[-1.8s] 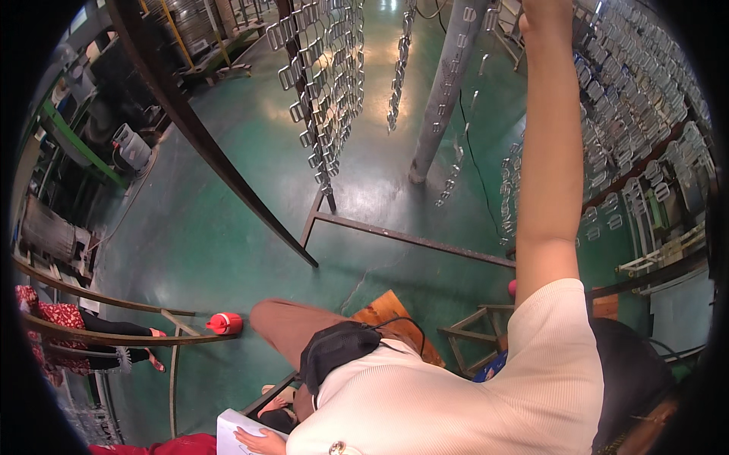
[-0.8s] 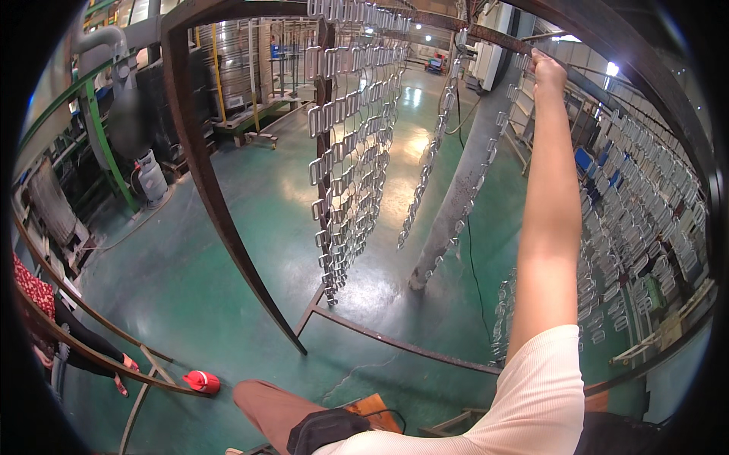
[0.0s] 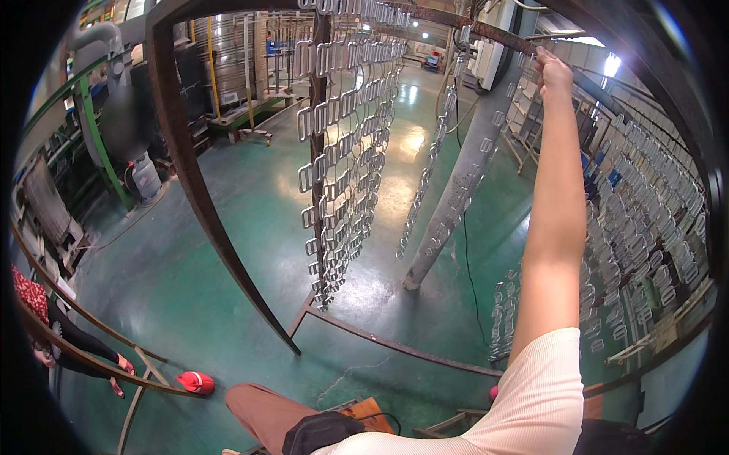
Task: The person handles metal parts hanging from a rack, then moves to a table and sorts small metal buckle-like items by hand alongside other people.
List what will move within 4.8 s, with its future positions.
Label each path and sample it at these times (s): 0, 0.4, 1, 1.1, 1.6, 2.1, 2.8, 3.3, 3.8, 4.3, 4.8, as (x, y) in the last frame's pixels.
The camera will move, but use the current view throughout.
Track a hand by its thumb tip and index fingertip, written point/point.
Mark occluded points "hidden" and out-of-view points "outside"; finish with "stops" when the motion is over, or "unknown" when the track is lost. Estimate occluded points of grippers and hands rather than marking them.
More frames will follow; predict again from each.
long chain of metal buckles: (476, 173) (482, 175) (475, 176) (468, 191) (468, 191) (467, 195) (474, 180) (474, 180) (474, 180) (474, 180) (481, 176)
short chain of buckles and hooks: hidden hidden hidden hidden hidden hidden (430, 288) (297, 380) (302, 395) (311, 388) (297, 403)
left hand: outside outside outside outside outside outside outside (288, 383)/(295, 369) (300, 394)/(304, 389) (309, 390)/(314, 386) (295, 405)/(301, 402)
right hand: (536, 45)/(535, 47) (534, 47)/(535, 48) (546, 45)/(544, 49) (557, 70)/(554, 73) (447, 266)/(453, 251) (434, 258)/(437, 257) (429, 277)/(428, 284) (298, 382)/(284, 373) (294, 378)/(281, 383) (321, 383)/(304, 376) (476, 190)/(483, 191)

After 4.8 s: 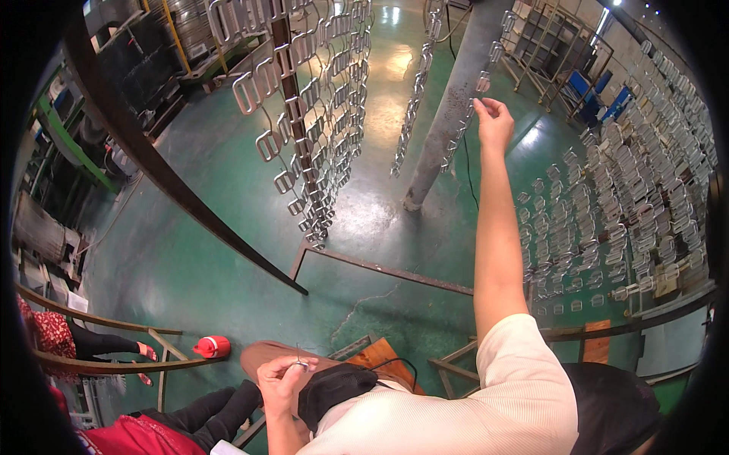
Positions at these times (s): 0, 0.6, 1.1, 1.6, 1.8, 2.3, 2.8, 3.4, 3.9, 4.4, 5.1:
long chain of metal buckles: (482, 85) (495, 94) (478, 93) (475, 91) (461, 99) (461, 99) hidden hidden hidden hidden hidden
short chain of buckles and hooks: (302, 364) (303, 366) (301, 369) (297, 370) (294, 374) (248, 424) outside outside outside outside outside
left hand: (300, 367)/(306, 362) (300, 370)/(305, 365) (297, 371)/(303, 369) (294, 370)/(299, 366) (291, 378)/(296, 376) (243, 429)/(243, 420) outside outside outside outside outside
right hand: (477, 101)/(485, 103) (492, 111)/(495, 113) (476, 109)/(479, 110) (470, 115)/(480, 112) (449, 158)/(460, 153) (241, 414)/(236, 415) outside outside outside outside outside

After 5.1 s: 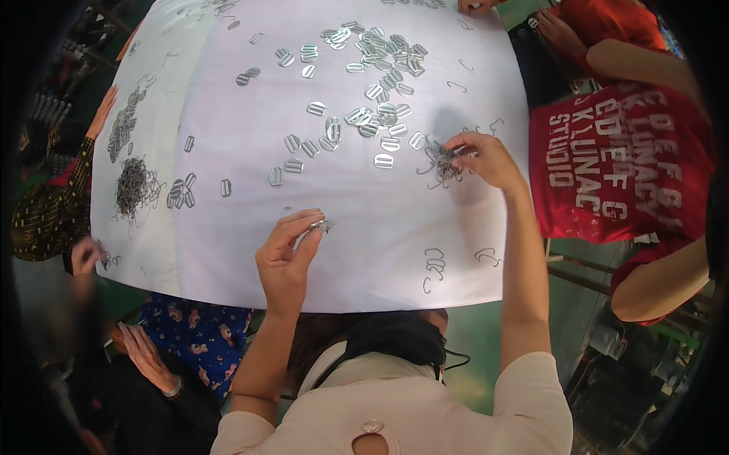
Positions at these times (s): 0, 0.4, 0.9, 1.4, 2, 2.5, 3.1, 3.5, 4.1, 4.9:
short chain of buckles and hooks: (320, 224) (346, 223) (362, 225) (376, 228) (351, 238) (344, 216) (337, 207) (341, 227) (334, 255) (341, 248)
tangled clump of wire hooks: (445, 160) (445, 189) (445, 189) (445, 189) (445, 189) (445, 189) (445, 189) (427, 217) (455, 205) hidden
metal buckle: (276, 176) (276, 176) (276, 176) (292, 184) (323, 197) (340, 211) hidden hidden hidden hidden
left hand: (316, 236)/(318, 219) (338, 234)/(341, 219) (353, 227)/(350, 219) (301, 191)/(294, 182) (316, 198)/(315, 191) (328, 217)/(323, 206) (318, 212)/(312, 201) (326, 224)/(320, 213) (320, 252)/(314, 241) (327, 252)/(324, 239)
right hand: (456, 161)/(451, 150) (460, 92)/(463, 90) (383, 217)/(383, 214) (394, 219)/(395, 215) (364, 236)/(368, 227) (401, 187)/(413, 173) (434, 163)/(435, 158) (431, 186)/(434, 178) (475, 194)/(474, 189) (431, 187)/(431, 183)

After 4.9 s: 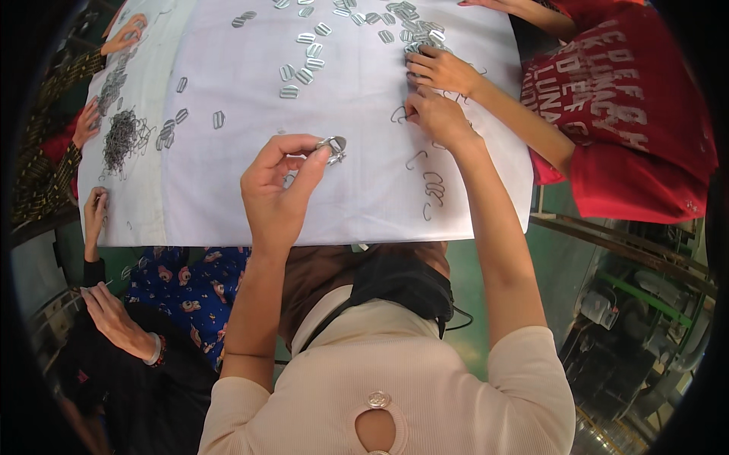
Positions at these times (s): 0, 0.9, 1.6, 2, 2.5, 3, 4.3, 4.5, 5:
short chain of buckles and hooks: (334, 151) (352, 138) (358, 128) (347, 121) (343, 124) (339, 125) (425, 70) (474, 114) (499, 199)
metal buckle: (289, 92) (289, 92) (292, 87) (339, 101) (336, 100) (325, 99) hidden hidden hidden
left hand: (319, 156)/(317, 142) (344, 143)/(341, 134) (300, 91)/(293, 82) (334, 102)/(339, 78) (329, 101)/(338, 78) (317, 101)/(326, 74) outside (357, 2)/outside (346, 97)/(354, 87)
right hand: (417, 119)/(417, 115) (371, 126)/(371, 123) (371, 128)/(378, 123) (354, 128)/(360, 121) (352, 128)/(356, 119) (413, 106)/(413, 101) (586, 98)/(578, 103) (640, 168)/(620, 160) (649, 249)/(642, 228)

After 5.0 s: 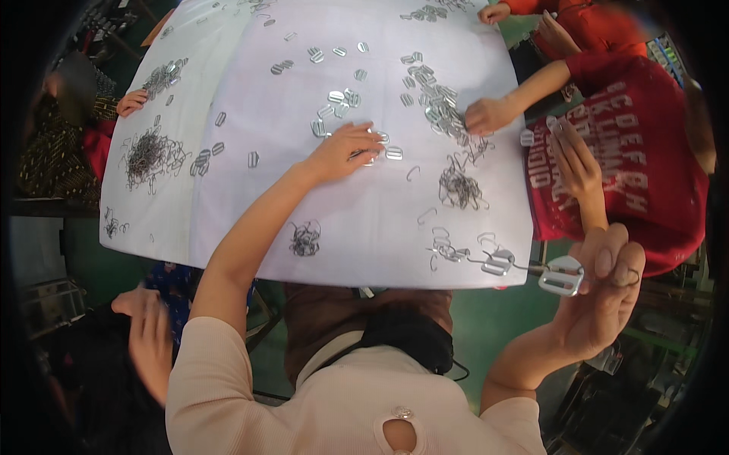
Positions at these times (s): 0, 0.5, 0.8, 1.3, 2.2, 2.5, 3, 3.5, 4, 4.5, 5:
short chain of buckles and hooks: (497, 263) (440, 360) (412, 356) (394, 339) (378, 324) (375, 322) (388, 319) (385, 318) (386, 312) stops
metal buckle: hidden (393, 149) (397, 204) (396, 329) hidden hidden hidden hidden hidden hidden hidden
metal buckle: hidden hidden hidden hidden hidden hidden hidden hidden (375, 267) (387, 311) hidden
left hand: (372, 157)/(380, 148) (393, 151)/(392, 142) (393, 206)/(396, 192) (388, 334)/(391, 319) (367, 326)/(371, 320) (367, 326)/(369, 318) (376, 325)/(376, 319) (325, 147)/(315, 139) (367, 268)/(367, 252) (378, 312)/(378, 301) (375, 317)/(377, 310)
right hand: (614, 296)/(613, 280) (491, 379)/(495, 367) (427, 362)/(426, 360) (402, 342)/(405, 334) (485, 197)/(490, 195) (453, 253)/(451, 247) (393, 321)/(394, 317) (395, 327)/(398, 321) (391, 318)/(394, 312) (388, 319)/(392, 313) (472, 204)/(474, 199)

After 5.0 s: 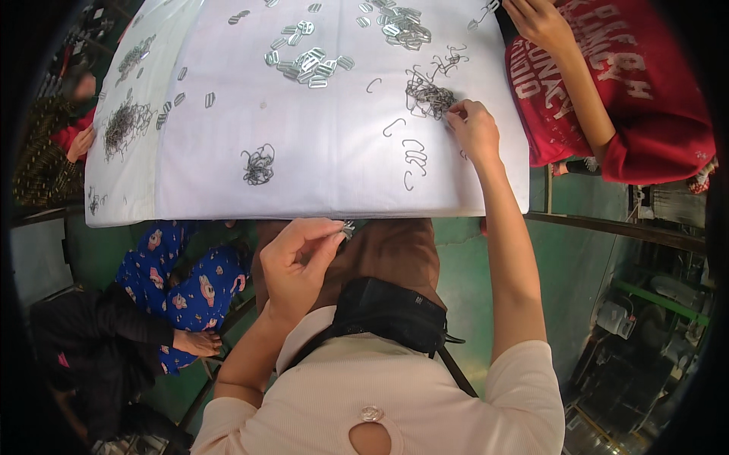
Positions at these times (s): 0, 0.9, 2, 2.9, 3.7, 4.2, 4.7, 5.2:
metal buckle: hidden hidden hidden (323, 82) (323, 82) (323, 82) (336, 133) (355, 208)
left hand: (333, 238)/(333, 227) (339, 237)/(336, 225) (322, 92)/(316, 84) (331, 223)/(327, 216) (329, 233)/(325, 226) (315, 115)/(316, 104) (350, 62)/(350, 59) (343, 200)/(346, 190)
right hand: (451, 119)/(454, 114) (353, 225)/(356, 221) (362, 238)/(365, 230) (389, 186)/(390, 178) (366, 231)/(365, 226) (363, 234)/(363, 225) (370, 230)/(367, 228) (366, 226)/(373, 214)

